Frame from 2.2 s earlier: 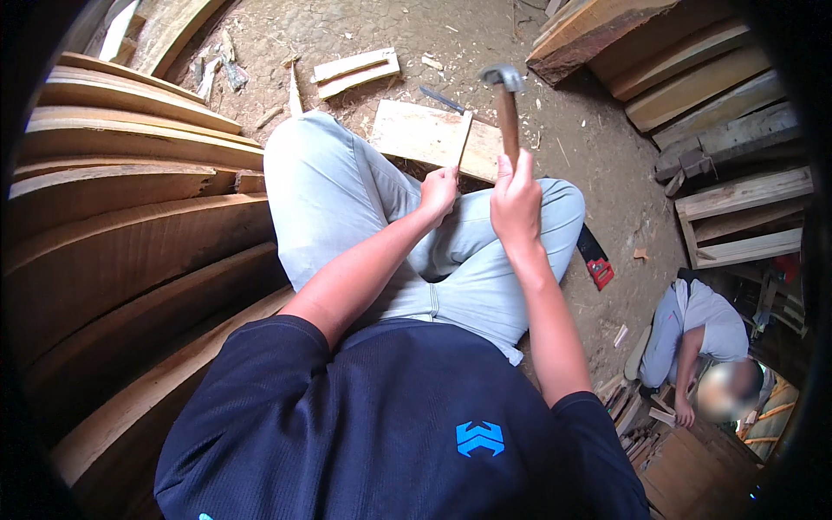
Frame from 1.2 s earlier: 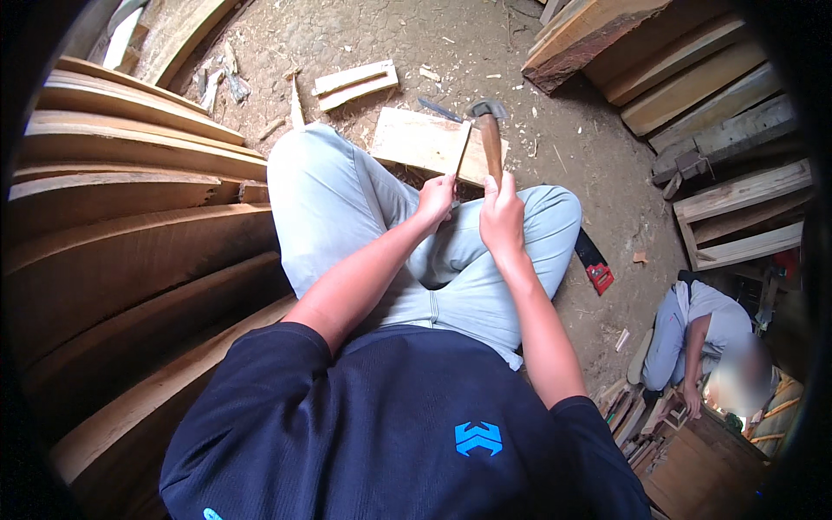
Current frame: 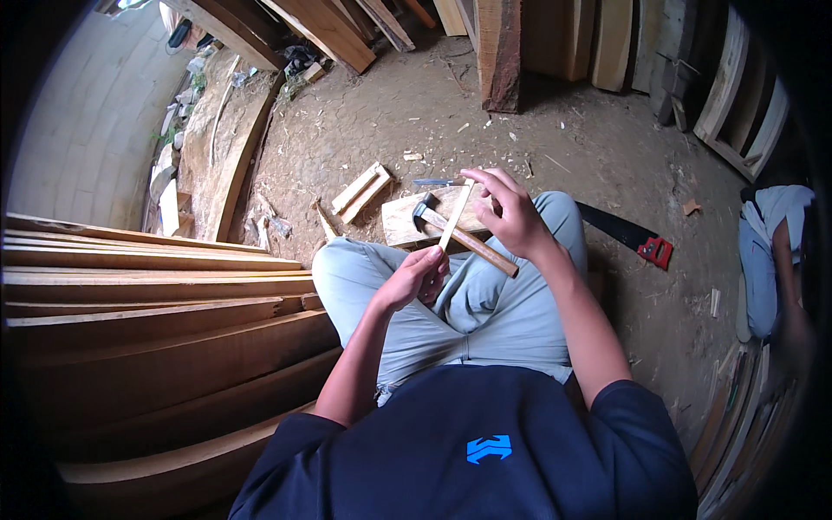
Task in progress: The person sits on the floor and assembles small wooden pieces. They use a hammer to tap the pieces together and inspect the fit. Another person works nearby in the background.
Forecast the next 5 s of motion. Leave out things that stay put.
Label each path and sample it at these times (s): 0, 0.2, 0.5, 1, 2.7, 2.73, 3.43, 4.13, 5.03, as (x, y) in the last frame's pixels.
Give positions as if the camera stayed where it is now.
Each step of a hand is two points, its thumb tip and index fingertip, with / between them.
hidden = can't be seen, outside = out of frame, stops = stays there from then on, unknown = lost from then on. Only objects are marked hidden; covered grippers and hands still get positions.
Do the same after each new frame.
claw hammer with wooden handle: (464, 238) (464, 238) (464, 238) (464, 238) (457, 232) (458, 232) (476, 209) (470, 203) (463, 217)
thin flat wooden strip: (447, 234) (453, 245) (463, 243) (469, 244) (420, 248) (421, 249) (455, 242) (459, 241) (420, 243)
left hand: (438, 246)/(439, 270) (447, 248)/(447, 270) (460, 246)/(462, 266) (466, 250)/(470, 268) (417, 240)/(429, 251) (417, 241)/(428, 251) (452, 235)/(462, 248) (456, 234)/(465, 247) (412, 231)/(419, 255)
right hand: (478, 202)/(468, 174) (483, 199)/(485, 181) (497, 191)/(496, 176) (491, 190)/(495, 171) (466, 247)/(475, 226) (468, 249)/(475, 231) (486, 228)/(495, 232) (476, 233)/(487, 229) (475, 234)/(481, 218)

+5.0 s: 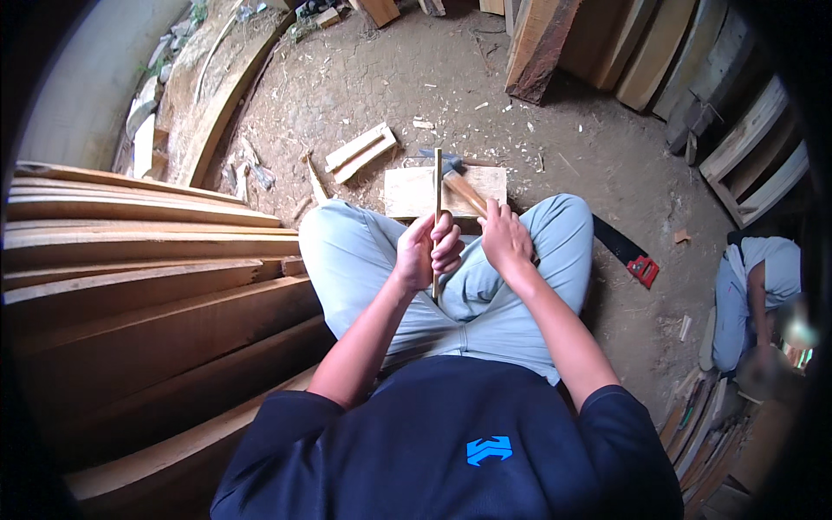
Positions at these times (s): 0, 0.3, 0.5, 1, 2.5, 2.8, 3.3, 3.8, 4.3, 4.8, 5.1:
claw hammer with wooden handle: (474, 200) (471, 205) (478, 236) (478, 236) (478, 236) (460, 234) (498, 220) (472, 206) (463, 210) (469, 203) (470, 204)
thin flat wooden strip: (437, 224) (443, 224) (461, 226) (480, 232) (458, 222) (424, 217) (435, 223) (443, 223) stops
left hand: (429, 208)/(433, 237) (435, 212)/(438, 243) (453, 216)/(455, 248) (476, 227)/(477, 256) (458, 227)/(458, 236) (426, 218)/(426, 225) (436, 219)/(443, 228) (446, 220)/(450, 231) stops
right hand: (483, 220)/(492, 205) (484, 190)/(486, 177) (499, 174)/(487, 162) (502, 190)/(499, 180) (498, 214)/(501, 196) (447, 240)/(464, 224) (491, 218)/(489, 222) (489, 226)/(493, 213) (484, 231)/(490, 215) stops

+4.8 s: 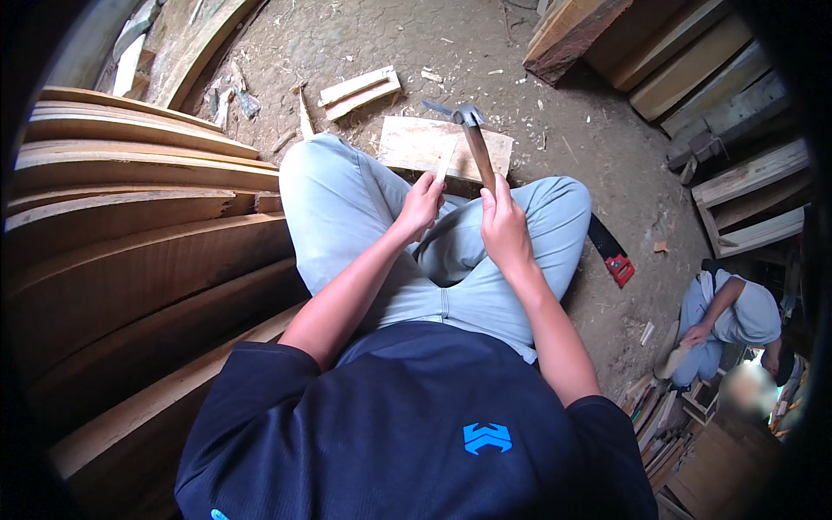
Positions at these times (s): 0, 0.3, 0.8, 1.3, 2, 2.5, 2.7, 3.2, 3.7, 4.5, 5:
claw hammer with wooden handle: (484, 162) (482, 164) (478, 173) (486, 165) (475, 202) (475, 202) (475, 202) (457, 182) (503, 176) (484, 181) (489, 179)
thin flat wooden strip: (439, 178) (439, 177) (438, 181) (431, 166) (465, 183) (471, 190) (471, 191) (434, 179) (440, 183) (448, 191) (450, 190)
left hand: (441, 179)/(444, 189) (440, 179)/(444, 189) (440, 181)/(443, 191) (429, 167)/(435, 177) (458, 187)/(464, 191) (466, 194)/(471, 195) (466, 196)/(470, 198) (434, 176)/(441, 189) (440, 181)/(447, 193) (451, 187)/(452, 195) (454, 189)/(454, 196)
right hand: (486, 192)/(494, 177) (484, 195)/(494, 178) (483, 197)/(492, 186) (485, 193)/(501, 172) (506, 154)/(507, 137) (519, 166)/(517, 150) (521, 169)/(518, 150) (450, 217)/(469, 186) (504, 194)/(510, 190) (490, 211)/(501, 197) (493, 215)/(507, 193)

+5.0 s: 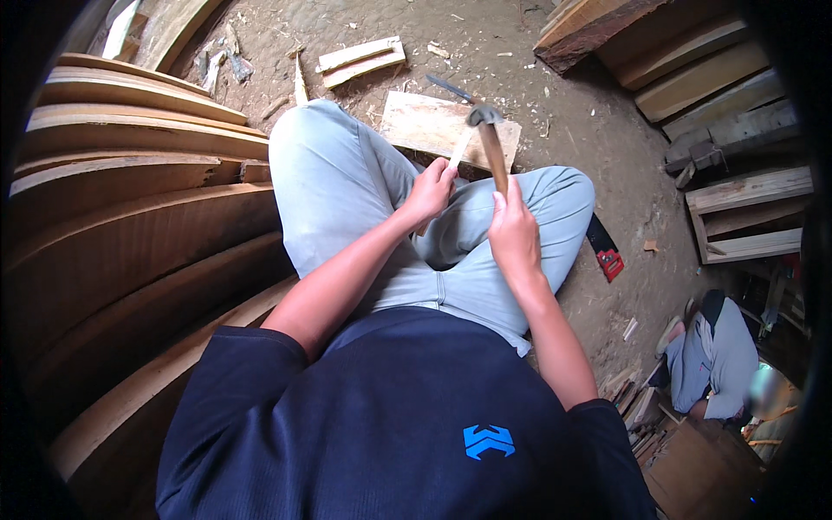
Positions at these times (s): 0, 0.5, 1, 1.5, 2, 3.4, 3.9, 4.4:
claw hammer with wooden handle: (497, 161) (517, 155) (544, 159) (494, 168) (515, 163) (470, 180) stops
thin flat wooden strip: (450, 169) (451, 172) (451, 173) (448, 176) (451, 174) (480, 174) (500, 191) (506, 201)
left hand: (454, 168)/(454, 175) (456, 169)/(455, 177) (457, 168)/(457, 182) (455, 169)/(457, 181) (456, 170)/(456, 181) (475, 176)/(479, 186) (490, 194)/(495, 201) (495, 198)/(493, 214)
right hand: (497, 198)/(512, 177) (512, 193)/(530, 170) (533, 200)/(550, 179) (498, 204)/(510, 180) (506, 203)/(522, 176) (529, 153)/(529, 127) (548, 178)/(549, 156) (544, 198)/(550, 166)

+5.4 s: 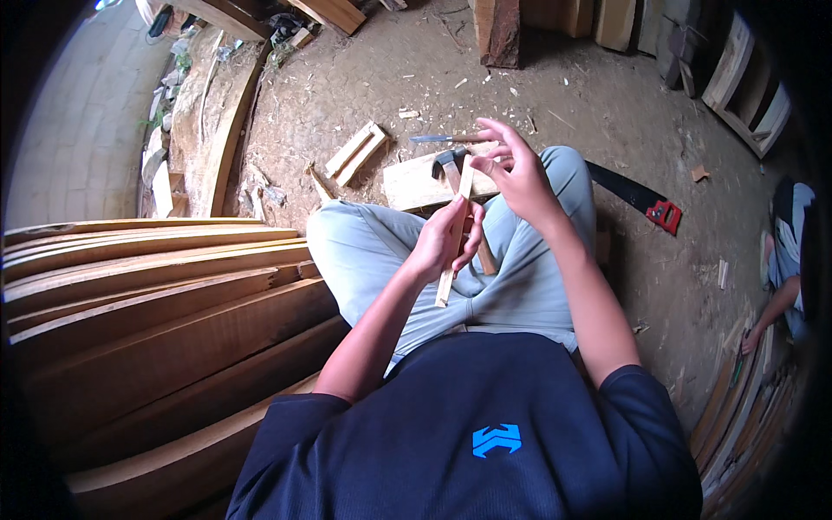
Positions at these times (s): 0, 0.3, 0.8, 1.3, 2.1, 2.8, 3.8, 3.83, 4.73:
thin flat wooden strip: (456, 230) (444, 224) (455, 199) (456, 218) (449, 171) (526, 141) (436, 143) (433, 146) (431, 171)
thicker pale wooden stick: (354, 152) (354, 152) (354, 152) (354, 152) (354, 152) (364, 146) (424, 154) (423, 155) (416, 170)
left hand: (458, 192)/(479, 223) (423, 181)/(451, 194) (408, 181)/(427, 182) (407, 177)/(403, 173) (368, 173)/(370, 169) (367, 158)/(357, 151) (421, 147)/(423, 141) (420, 147)/(422, 141) (425, 159)/(424, 155)
right hand: (473, 158)/(481, 122) (458, 193)/(454, 195) (456, 212)/(448, 210) (473, 216)/(458, 210) (503, 165)/(498, 163) (574, 166)/(571, 166) (479, 193)/(484, 185) (478, 196)/(484, 188) (469, 226)/(474, 215)

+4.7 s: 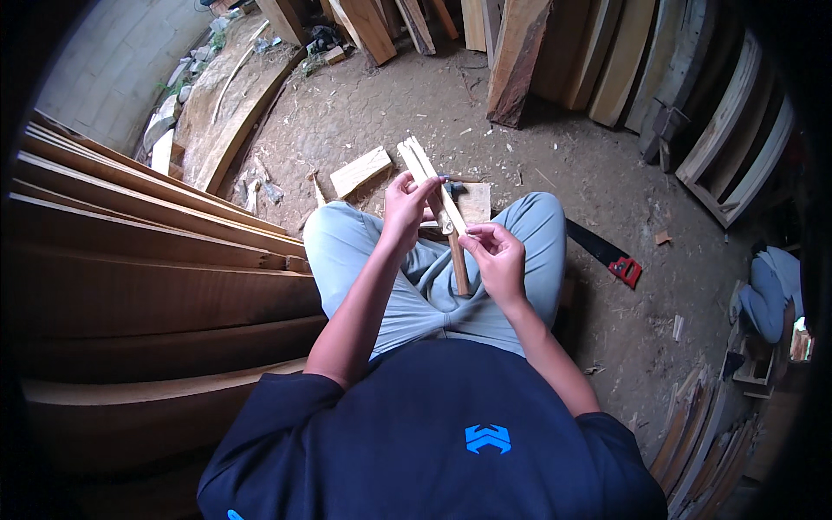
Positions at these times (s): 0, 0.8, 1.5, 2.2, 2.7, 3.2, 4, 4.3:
thin flat wooden strip: (439, 188) (447, 203) (451, 209) (453, 212) (457, 198) (458, 189) (478, 200) (519, 185)
thicker pale wooden stick: (425, 187) (433, 193) (441, 202) (440, 205) (440, 196) (438, 196) (449, 215) (421, 211)
left hand: (436, 178)/(435, 176) (447, 192)/(445, 190) (453, 199)/(453, 196) (453, 202)/(448, 198) (453, 188)/(443, 184) (448, 182)/(445, 182) (457, 199)/(456, 198) (424, 196)/(424, 196)
right hand: (463, 239)/(468, 231) (463, 222)/(456, 215) (499, 198)/(494, 202) (534, 218)/(550, 198) (496, 239)/(489, 220) (508, 221)/(499, 214) (519, 227)/(515, 219) (545, 221)/(544, 213)

